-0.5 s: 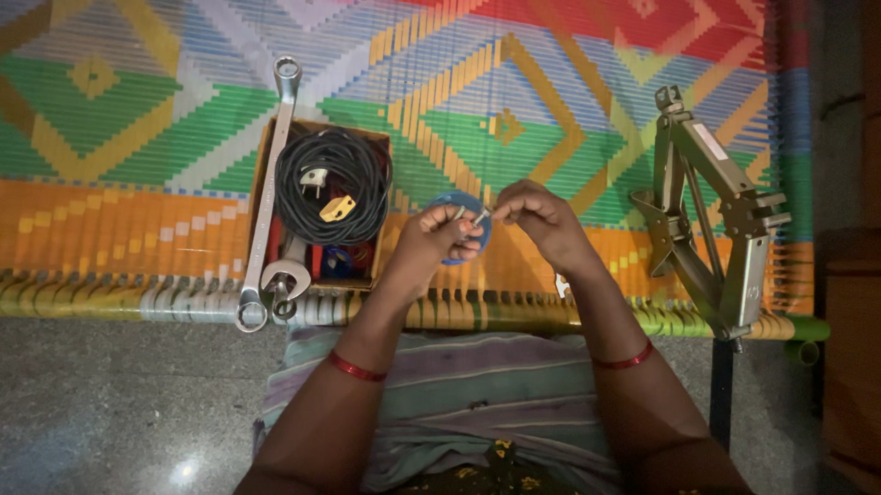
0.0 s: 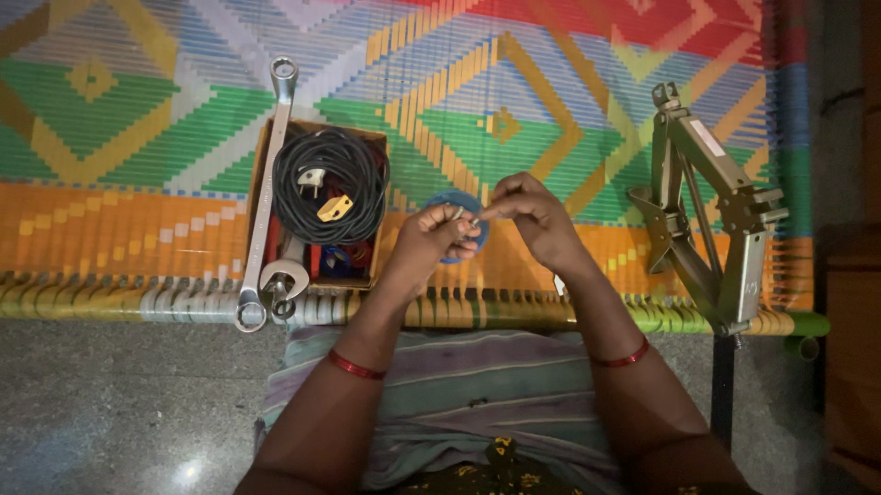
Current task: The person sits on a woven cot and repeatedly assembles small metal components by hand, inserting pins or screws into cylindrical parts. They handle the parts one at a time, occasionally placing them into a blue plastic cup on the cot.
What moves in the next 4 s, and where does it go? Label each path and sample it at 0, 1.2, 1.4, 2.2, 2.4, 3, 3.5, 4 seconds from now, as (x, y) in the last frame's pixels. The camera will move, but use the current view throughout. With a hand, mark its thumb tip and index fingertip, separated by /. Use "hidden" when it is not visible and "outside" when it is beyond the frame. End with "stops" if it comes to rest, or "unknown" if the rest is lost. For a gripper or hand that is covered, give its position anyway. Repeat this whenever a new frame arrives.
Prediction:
small metal bolt with nut: (475, 220) (479, 217) (476, 217) (476, 222) (477, 219) (473, 225) (471, 215) (454, 221)
left hand: (464, 221)/(472, 221) (464, 220)/(466, 216) (463, 221)/(463, 217) (464, 222)/(466, 215) (463, 222)/(464, 213) (465, 227)/(465, 219) (458, 212)/(456, 209) (451, 219)/(444, 196)
right hand: (516, 218)/(487, 215) (520, 218)/(480, 210) (519, 221)/(483, 219) (516, 227)/(478, 220) (513, 220)/(482, 218) (471, 210)/(488, 224) (476, 219)/(472, 208) (463, 222)/(461, 209)

